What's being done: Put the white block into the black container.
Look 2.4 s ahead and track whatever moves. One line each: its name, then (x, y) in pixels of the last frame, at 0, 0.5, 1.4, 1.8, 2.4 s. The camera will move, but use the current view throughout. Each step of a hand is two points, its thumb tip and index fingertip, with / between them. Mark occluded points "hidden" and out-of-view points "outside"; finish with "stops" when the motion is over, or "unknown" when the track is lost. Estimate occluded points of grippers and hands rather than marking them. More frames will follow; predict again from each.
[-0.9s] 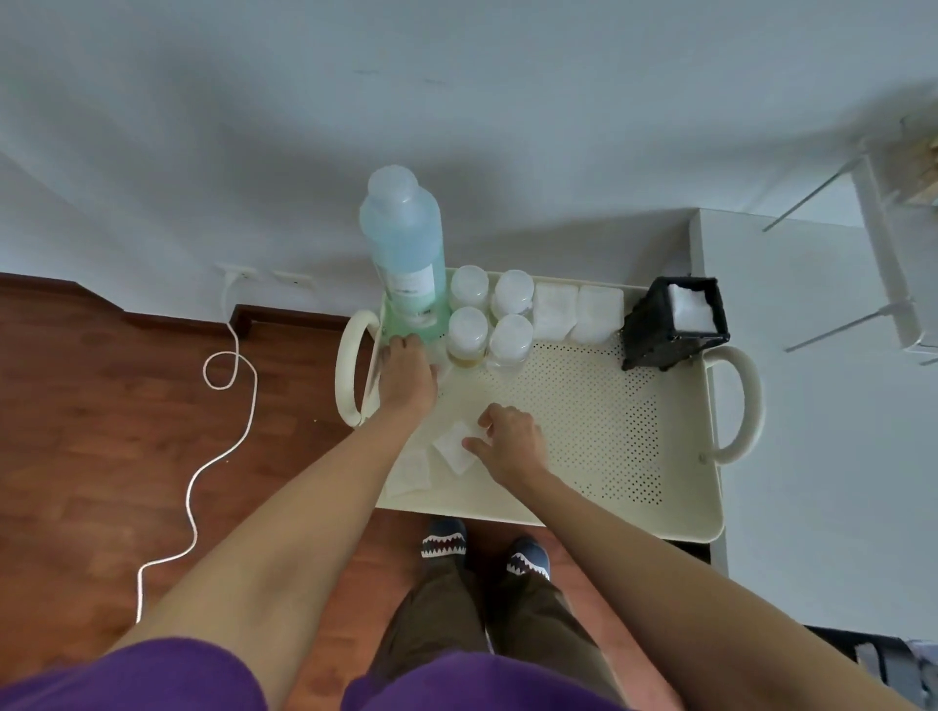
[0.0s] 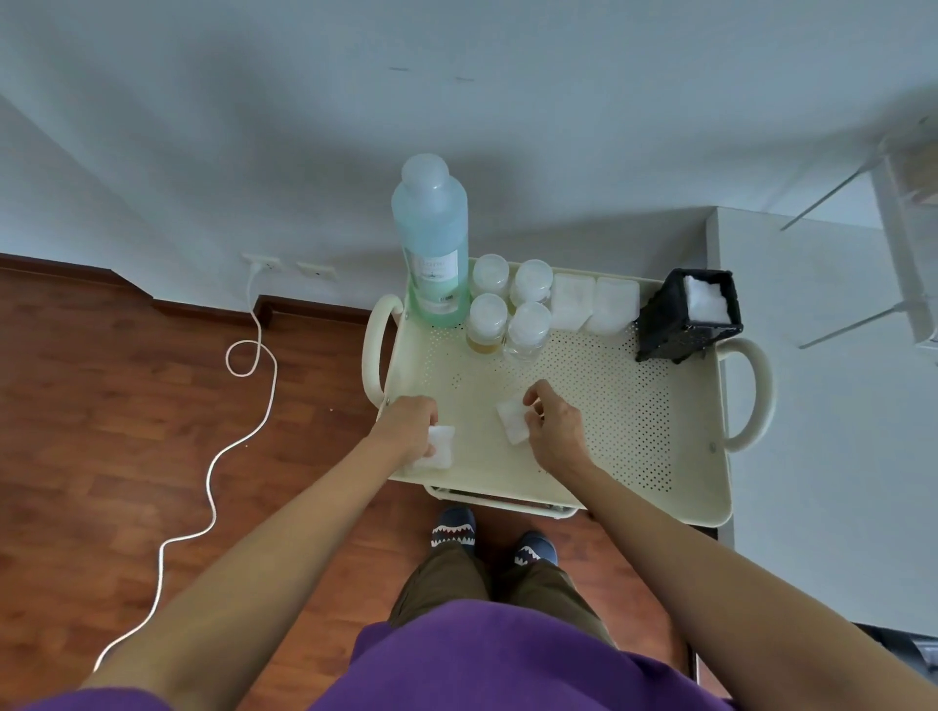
white square cotton pad: (434, 447) (482, 423) (721, 277) (716, 287) hidden
white square cotton pad: (516, 421) (570, 400) (810, 292) (761, 286) (711, 298)
left hand: (429, 449)/(430, 424) (471, 422)/(469, 412) (688, 294)/(704, 285) (696, 301)/(706, 283) (696, 298)/(699, 281)
right hand: (536, 413)/(529, 407) (585, 405)/(578, 391) (823, 300)/(820, 282) (770, 294)/(772, 278) (712, 306)/(709, 287)

